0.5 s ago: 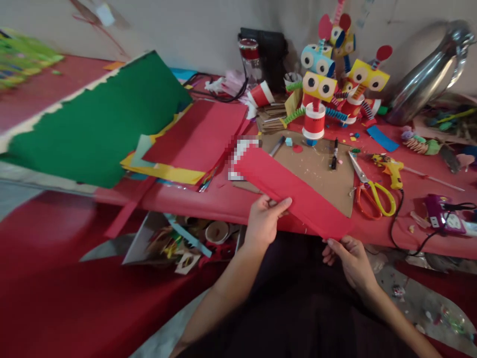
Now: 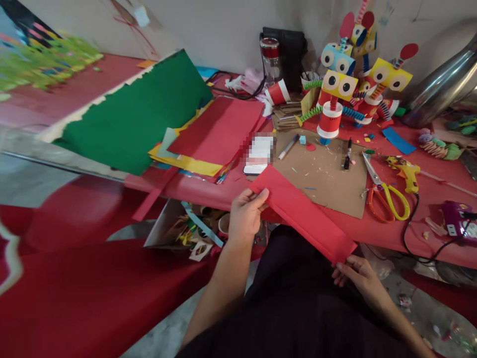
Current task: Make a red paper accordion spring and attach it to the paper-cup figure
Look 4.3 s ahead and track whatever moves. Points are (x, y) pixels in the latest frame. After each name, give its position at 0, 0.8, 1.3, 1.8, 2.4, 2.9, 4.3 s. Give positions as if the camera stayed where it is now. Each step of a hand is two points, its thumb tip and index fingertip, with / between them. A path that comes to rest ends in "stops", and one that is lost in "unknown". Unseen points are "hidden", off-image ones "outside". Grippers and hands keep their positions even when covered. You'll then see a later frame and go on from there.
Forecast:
folded red paper strip: (302, 214) (302, 194) (291, 186) (298, 184) (305, 188) (307, 187) (299, 183)
left hand: (271, 189)/(264, 187) (306, 216)/(300, 204) (297, 207)/(291, 196) (307, 211)/(300, 206) (306, 212)/(296, 203) (306, 214)/(300, 206) (308, 220)/(300, 216)
right hand: (337, 262)/(333, 270) (336, 251)/(327, 254) (382, 204)/(380, 195) (327, 233)/(331, 209) (325, 240)/(329, 225) (328, 240)/(333, 223) (335, 237)/(344, 218)

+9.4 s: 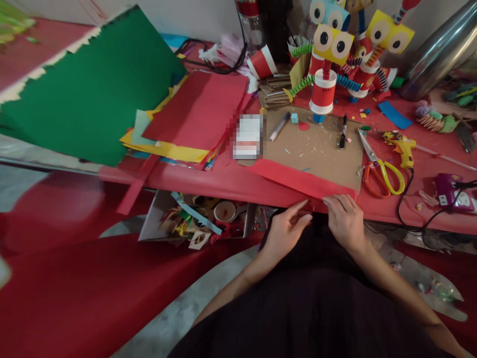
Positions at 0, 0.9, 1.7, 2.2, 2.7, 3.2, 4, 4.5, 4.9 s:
folded red paper strip: (303, 183) (290, 175) (298, 183) (300, 194) (306, 187) (303, 177) (292, 167) (279, 179) (285, 185)
left hand: (310, 216)/(310, 203) (307, 197)/(302, 201) (281, 180)/(280, 188) (296, 181)/(300, 185) (296, 179)/(296, 181) (298, 181)/(288, 179) (288, 177)/(279, 175) (283, 198)/(277, 198) (294, 204)/(301, 200)
right hand: (330, 202)/(320, 201) (327, 213)/(339, 195) (344, 207)/(347, 199) (345, 199)/(331, 196) (346, 198)/(342, 186) (323, 213)/(331, 189) (333, 210)/(333, 197) (333, 202)/(325, 198) (333, 204)/(325, 200)

